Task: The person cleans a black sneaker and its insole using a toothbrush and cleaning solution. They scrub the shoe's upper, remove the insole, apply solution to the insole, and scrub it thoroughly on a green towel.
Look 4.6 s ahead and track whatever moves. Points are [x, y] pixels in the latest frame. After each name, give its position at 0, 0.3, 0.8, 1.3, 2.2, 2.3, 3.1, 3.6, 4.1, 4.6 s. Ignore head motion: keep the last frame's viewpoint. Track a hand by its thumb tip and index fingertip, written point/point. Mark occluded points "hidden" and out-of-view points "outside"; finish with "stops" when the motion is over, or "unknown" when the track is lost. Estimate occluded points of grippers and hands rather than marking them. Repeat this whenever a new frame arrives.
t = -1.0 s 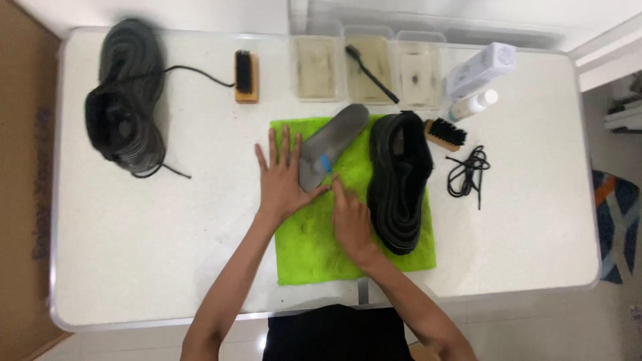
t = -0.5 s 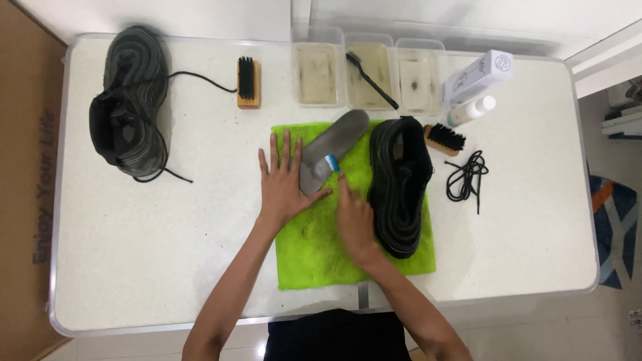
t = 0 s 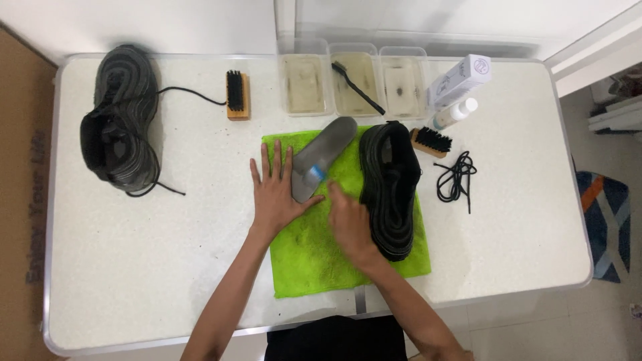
gray insole: [322, 155] [322, 155] [322, 155] [322, 155] [322, 155] [322, 155] [322, 155] [322, 155] [309, 169] [319, 162]
blue toothbrush: [327, 183] [330, 186] [323, 187] [320, 190] [332, 178] [326, 183] [318, 192] [327, 172] [300, 136] [313, 122]
left hand: [324, 199]/[292, 147] [323, 201]/[291, 148] [323, 199]/[291, 147] [322, 197]/[291, 146] [323, 199]/[291, 146] [323, 199]/[291, 147] [321, 198]/[291, 147] [323, 204]/[285, 143] [266, 166]/[252, 144] [273, 166]/[274, 158]
right hand: [337, 206]/[329, 183] [342, 210]/[333, 185] [337, 207]/[328, 184] [333, 221]/[320, 193] [345, 202]/[335, 178] [337, 211]/[327, 186] [327, 213]/[319, 196] [329, 184]/[325, 172] [316, 146]/[305, 138] [319, 132]/[315, 138]

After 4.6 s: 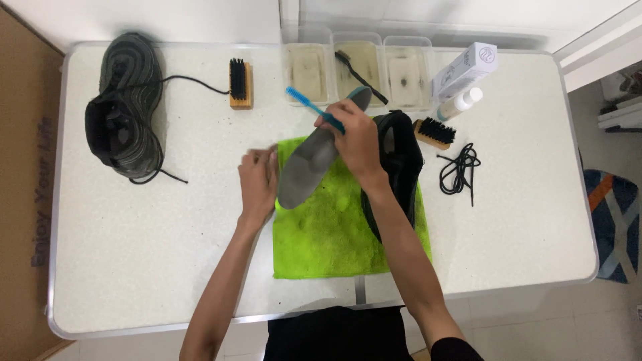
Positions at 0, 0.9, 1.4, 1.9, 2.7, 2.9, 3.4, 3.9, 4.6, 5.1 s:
gray insole: [320, 149] [326, 156] [305, 113] [311, 146] [310, 153] [314, 149] [312, 156] [309, 155] [323, 159] [319, 158]
blue toothbrush: [315, 109] [313, 151] [350, 113] [317, 145] [332, 146] [328, 149] [328, 148] [319, 151] [345, 147] [325, 151]
left hand: [275, 155]/[276, 147] [293, 174]/[292, 168] [283, 159]/[267, 147] [290, 155]/[294, 148] [294, 177]/[295, 161] [284, 167]/[288, 156] [299, 187]/[305, 166] [301, 181]/[307, 156] [291, 179]/[300, 146] [323, 180]/[314, 161]
right hand: [321, 120]/[317, 125] [333, 141]/[324, 148] [342, 113]/[343, 111] [325, 159]/[329, 152] [322, 165]/[321, 152] [321, 163]/[321, 155] [319, 162]/[313, 170] [317, 167]/[317, 182] [336, 168]/[335, 181] [324, 169]/[323, 181]

